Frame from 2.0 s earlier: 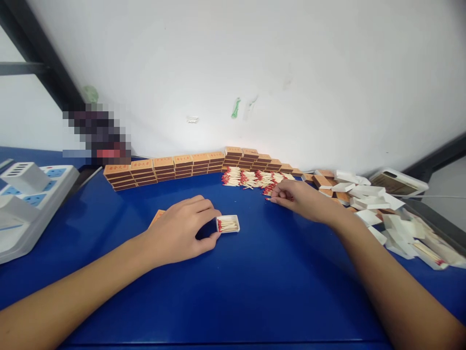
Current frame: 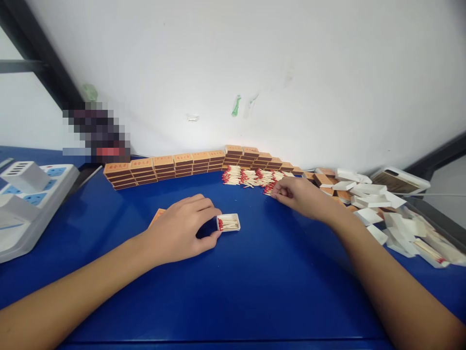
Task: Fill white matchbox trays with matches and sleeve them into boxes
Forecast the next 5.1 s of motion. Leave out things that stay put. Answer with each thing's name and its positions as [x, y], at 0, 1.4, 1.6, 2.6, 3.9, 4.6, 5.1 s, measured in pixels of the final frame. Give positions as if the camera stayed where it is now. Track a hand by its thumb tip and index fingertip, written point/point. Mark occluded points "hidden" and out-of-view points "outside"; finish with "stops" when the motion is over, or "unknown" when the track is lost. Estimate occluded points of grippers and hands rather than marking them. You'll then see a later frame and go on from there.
red-tipped match: [270, 194] [251, 201] [233, 216] hidden hidden hidden hidden
red-tipped match: hidden hidden hidden [271, 191] [230, 221] hidden hidden
right hand: [274, 194]/[278, 199] [255, 200]/[257, 205] [240, 215]/[241, 218] [277, 190]/[279, 196] [233, 219]/[232, 222] [274, 193]/[275, 198] [274, 192]/[275, 197]

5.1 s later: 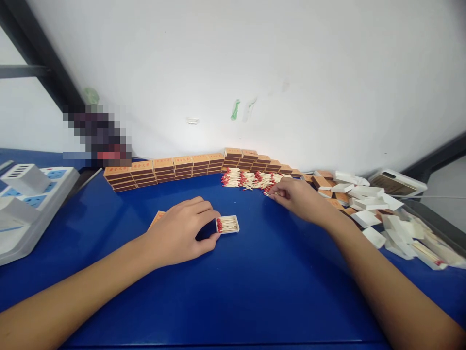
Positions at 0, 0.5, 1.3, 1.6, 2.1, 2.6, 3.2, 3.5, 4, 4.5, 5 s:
red-tipped match: [269, 195] [265, 196] [228, 223] [229, 223] hidden hidden hidden hidden hidden hidden hidden
red-tipped match: hidden hidden hidden hidden hidden [272, 196] [254, 200] [228, 218] hidden hidden hidden
right hand: [273, 194]/[274, 199] [272, 195]/[274, 201] [236, 221]/[235, 222] [234, 220]/[235, 223] [276, 194]/[286, 199] [274, 197]/[280, 201] [260, 202]/[263, 206] [238, 222]/[236, 223] [263, 200]/[265, 203] [271, 201]/[276, 206] [267, 196]/[269, 199]

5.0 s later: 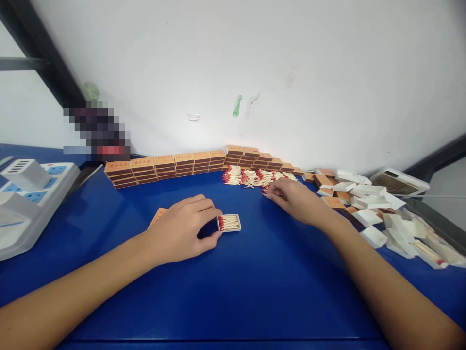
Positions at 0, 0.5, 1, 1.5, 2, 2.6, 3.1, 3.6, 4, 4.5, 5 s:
red-tipped match: [267, 194] [242, 206] [230, 218] [230, 220] [231, 220] hidden hidden hidden hidden hidden hidden
red-tipped match: hidden hidden hidden hidden hidden hidden hidden [266, 194] [268, 196] [240, 205] [230, 221]
right hand: [268, 195]/[270, 198] [247, 206]/[249, 210] [235, 217]/[235, 218] [235, 218]/[236, 220] [238, 216]/[238, 218] [243, 211]/[243, 214] [272, 191]/[275, 196] [270, 193]/[277, 199] [271, 194]/[279, 200] [247, 205]/[249, 208] [237, 220]/[237, 222]

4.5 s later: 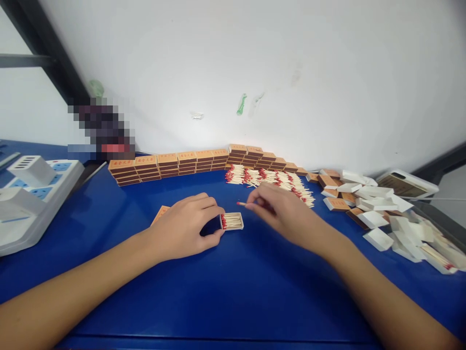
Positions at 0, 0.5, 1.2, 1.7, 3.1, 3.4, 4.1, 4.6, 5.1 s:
red-tipped match: [242, 204] [232, 219] [231, 219] hidden hidden hidden hidden hidden hidden
right hand: [250, 204]/[252, 207] [240, 219]/[239, 221] [244, 220]/[236, 222] [245, 223]/[234, 227] [240, 217]/[239, 218] [239, 217]/[239, 218] [238, 220]/[237, 220] [237, 224]/[239, 226] [234, 220]/[238, 222]

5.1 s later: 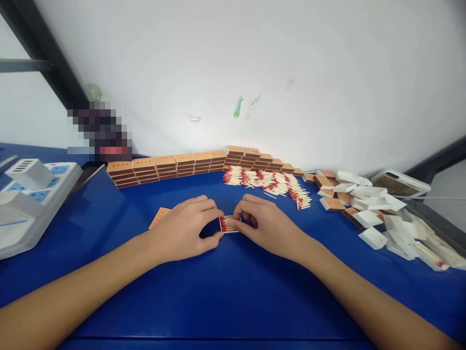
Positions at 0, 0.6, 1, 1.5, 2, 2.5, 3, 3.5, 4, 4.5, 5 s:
white matchbox tray with matches: [230, 225] [230, 225] [231, 225] [234, 220] [235, 213] [237, 216] [237, 215] [240, 216] [240, 210] [240, 205] [238, 191]
orange matchbox sleeve: [160, 217] [160, 217] [166, 217] [174, 217] [209, 213] [210, 212] [211, 211] [213, 212] [216, 212] [218, 208] [221, 195]
left hand: [221, 230]/[224, 221] [221, 230]/[223, 222] [220, 224]/[219, 204] [177, 222]/[159, 221] [207, 221]/[215, 205] [206, 220]/[217, 206] [207, 220]/[213, 206] [208, 221]/[216, 206] [215, 223]/[218, 209] [218, 221]/[218, 204] [221, 209]/[218, 190]
right hand: [232, 220]/[236, 223] [231, 222]/[237, 224] [235, 218]/[238, 220] [239, 229]/[239, 219] [240, 224]/[236, 210] [242, 226]/[235, 210] [241, 225]/[232, 208] [246, 224]/[233, 209] [243, 220]/[235, 206] [240, 215]/[236, 201] [240, 206]/[239, 173]

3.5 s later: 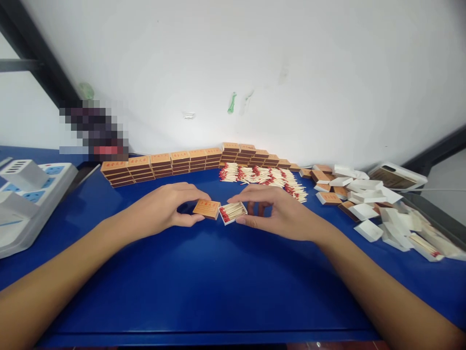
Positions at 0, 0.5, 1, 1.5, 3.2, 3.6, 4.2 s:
white matchbox tray with matches: [233, 212] [233, 207] [233, 201] [230, 187] hidden hidden hidden
orange matchbox sleeve: [207, 209] [209, 209] [211, 205] [213, 192] hidden hidden [103, 153]
left hand: [203, 218]/[211, 204] [209, 220]/[212, 207] [211, 218]/[212, 201] [213, 206]/[212, 187] unknown
right hand: [239, 220]/[226, 206] [236, 216]/[228, 203] [233, 211]/[229, 198] [231, 201]/[232, 170] [236, 205]/[232, 195] [239, 201]/[237, 194] [290, 165]/[289, 171]

